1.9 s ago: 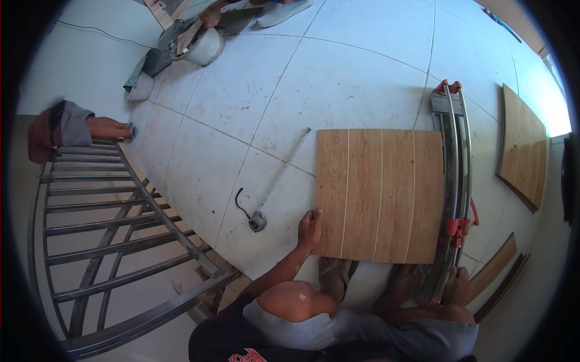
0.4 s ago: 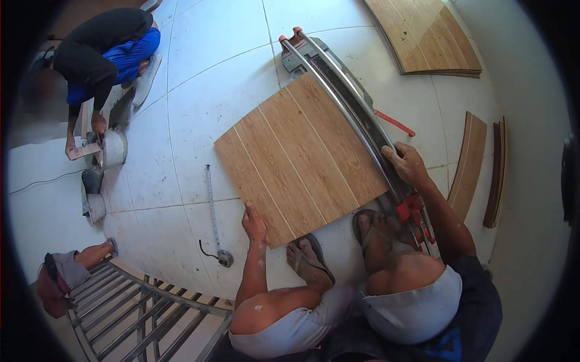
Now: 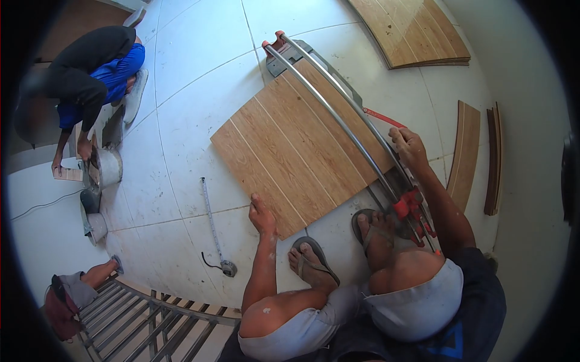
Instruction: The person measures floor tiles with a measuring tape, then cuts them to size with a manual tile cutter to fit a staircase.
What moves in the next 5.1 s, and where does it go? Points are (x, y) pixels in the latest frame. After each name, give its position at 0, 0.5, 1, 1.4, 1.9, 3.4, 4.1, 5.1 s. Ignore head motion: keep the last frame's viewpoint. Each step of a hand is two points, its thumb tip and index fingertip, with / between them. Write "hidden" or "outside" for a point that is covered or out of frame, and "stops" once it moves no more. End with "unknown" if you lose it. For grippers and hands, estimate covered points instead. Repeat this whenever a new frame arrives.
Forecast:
large wood-look tile: (297, 152) (307, 139) (313, 135) (312, 131) (313, 130) (325, 137) stops
left hand: (254, 194)/(259, 195) (269, 184)/(277, 189) (270, 182)/(279, 186) (275, 178)/(283, 187) (273, 177)/(283, 186) (279, 176)/(279, 181) stops
right hand: (394, 129)/(391, 136) (394, 135)/(395, 139) (398, 131)/(397, 137) (400, 129)/(398, 136) (405, 134)/(405, 139) stops

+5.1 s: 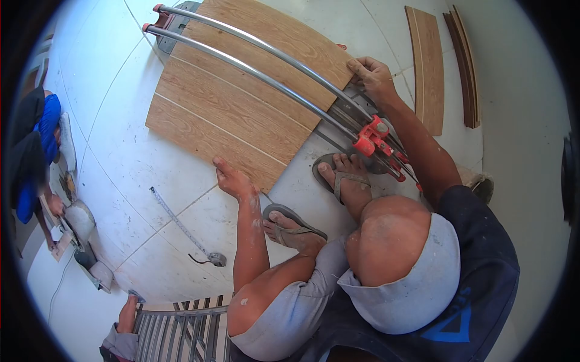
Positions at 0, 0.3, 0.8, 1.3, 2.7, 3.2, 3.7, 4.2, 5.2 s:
right hand: (348, 61)/(348, 66) (349, 62)/(349, 67) (350, 61)/(348, 65) (349, 62)/(349, 67) (351, 60)/(349, 65) (350, 59)/(348, 65) (350, 58)/(348, 67) (349, 57)/(348, 67) (393, 89)/(392, 90)

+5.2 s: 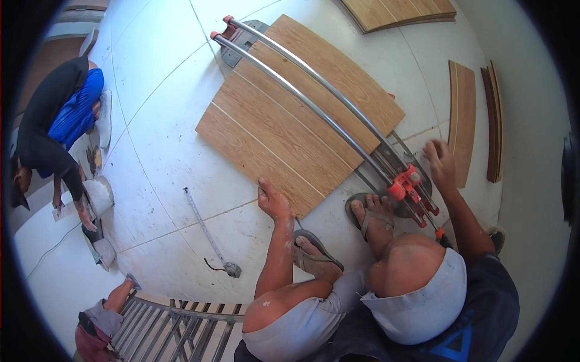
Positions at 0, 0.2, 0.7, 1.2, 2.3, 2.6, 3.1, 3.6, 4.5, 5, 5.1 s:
large wood-look tile: (292, 120) (287, 120) (296, 118) (298, 118) (287, 124) (284, 124) (280, 124) (281, 127) (283, 129) (286, 124) (287, 124)
manual tile cutter: (326, 113) (326, 113) (333, 112) (332, 112) (328, 100) (328, 98) (332, 104) (337, 103) (338, 108) (332, 112) (334, 113)
left hand: (260, 177)/(269, 176) (262, 178)/(271, 181) (269, 173)/(274, 180) (270, 172)/(273, 178) (273, 172)/(272, 177) stops
right hand: (430, 143)/(428, 143) (449, 195)/(446, 204) (440, 223)/(436, 236) (432, 226)/(433, 208) (422, 212)/(421, 201) (387, 162)/(388, 154) (297, 76)/(313, 83) (284, 67)/(299, 70) (289, 87)/(305, 88) (419, 217)/(429, 210) (433, 229)/(441, 223)

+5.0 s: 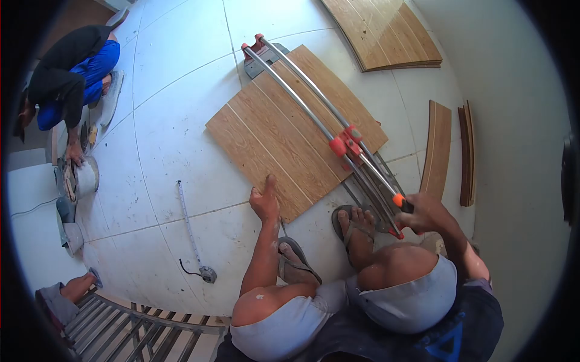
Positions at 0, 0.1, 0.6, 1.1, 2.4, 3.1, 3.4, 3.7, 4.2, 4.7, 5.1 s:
large wood-look tile: (288, 136) (287, 137) (286, 140) (275, 151) (272, 147) (280, 146) (277, 146) (265, 170) (271, 205) (280, 214) (279, 214)
narrow wood-look tile strip: hidden hidden hidden (342, 92) (440, 151) (432, 155) stops
left hand: (271, 176)/(268, 183) (272, 174)/(268, 180) (271, 175)/(270, 183) (272, 176)/(268, 179) (270, 178)/(269, 187) (264, 175)/(263, 174) (262, 177)/(261, 174) (265, 208)/(262, 204) (292, 245)/(300, 238) (314, 249)/(327, 244) (306, 252)/(323, 250)
right hand: (400, 217)/(408, 213) (411, 232)/(418, 229) (387, 131)/(394, 133) (364, 95)/(368, 106) (427, 169)/(453, 166) (356, 200)/(351, 194) (333, 175)/(316, 180) (331, 174)/(312, 177) (305, 168)/(305, 177) (304, 171)/(309, 177) (310, 185)/(316, 165)

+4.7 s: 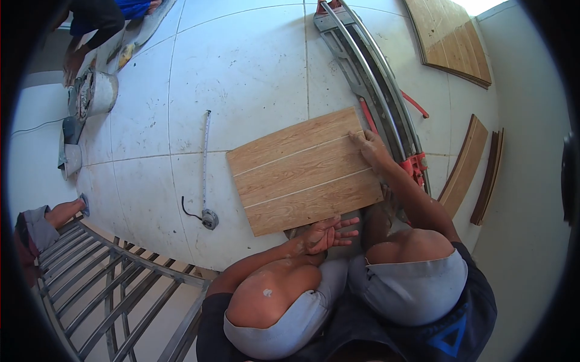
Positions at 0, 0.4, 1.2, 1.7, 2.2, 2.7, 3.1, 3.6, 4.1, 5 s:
tape measure: (209, 218) (209, 218) (202, 215) (242, 198) (278, 178) (205, 171) (191, 178) (201, 164) stops
left hand: (338, 216)/(350, 216) (334, 216)/(350, 219) (200, 210)/(200, 211) (244, 181)/(245, 186) (295, 187)/(274, 164) (216, 164)/(209, 167) (204, 167)/(188, 159) (212, 159)/(204, 163) (209, 163)/(205, 166) (214, 161)/(206, 168)
right hand: (351, 133)/(352, 142) (353, 149)/(363, 132) (338, 144)/(342, 125) (305, 147)/(302, 123) (295, 177)/(299, 170) (342, 109)/(343, 102) (333, 117)/(330, 108) (363, 87)/(368, 67) (423, 66)/(440, 60) (421, 71)/(439, 61)

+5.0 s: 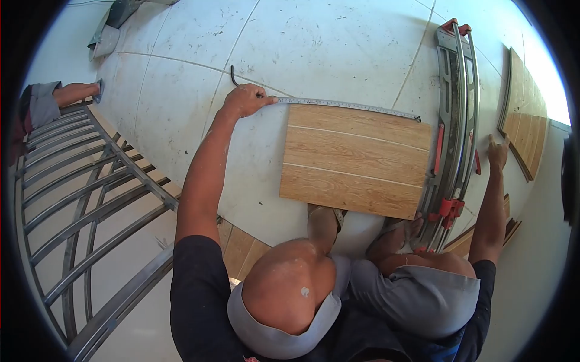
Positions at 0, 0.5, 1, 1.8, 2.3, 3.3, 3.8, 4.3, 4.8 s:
tape measure: (258, 97) (257, 97) (258, 97) (269, 99) (269, 97) (275, 191) (268, 185) (207, 270) (191, 337)
left hand: (276, 101)/(260, 103) (275, 103)/(260, 106) (275, 102)/(261, 104) (285, 101)/(267, 105) (288, 102)/(266, 105) (279, 174)/(280, 187) (276, 176)/(271, 188) (213, 279)/(219, 268) (182, 341)/(181, 336)
right hand: (494, 133)/(510, 136) (498, 129)/(510, 131) (418, 126)/(418, 113) (427, 133)/(428, 125) (428, 131)/(429, 125) (417, 175)/(422, 163) (408, 184)/(416, 168) (321, 194)/(324, 168) (205, 352)/(184, 320)

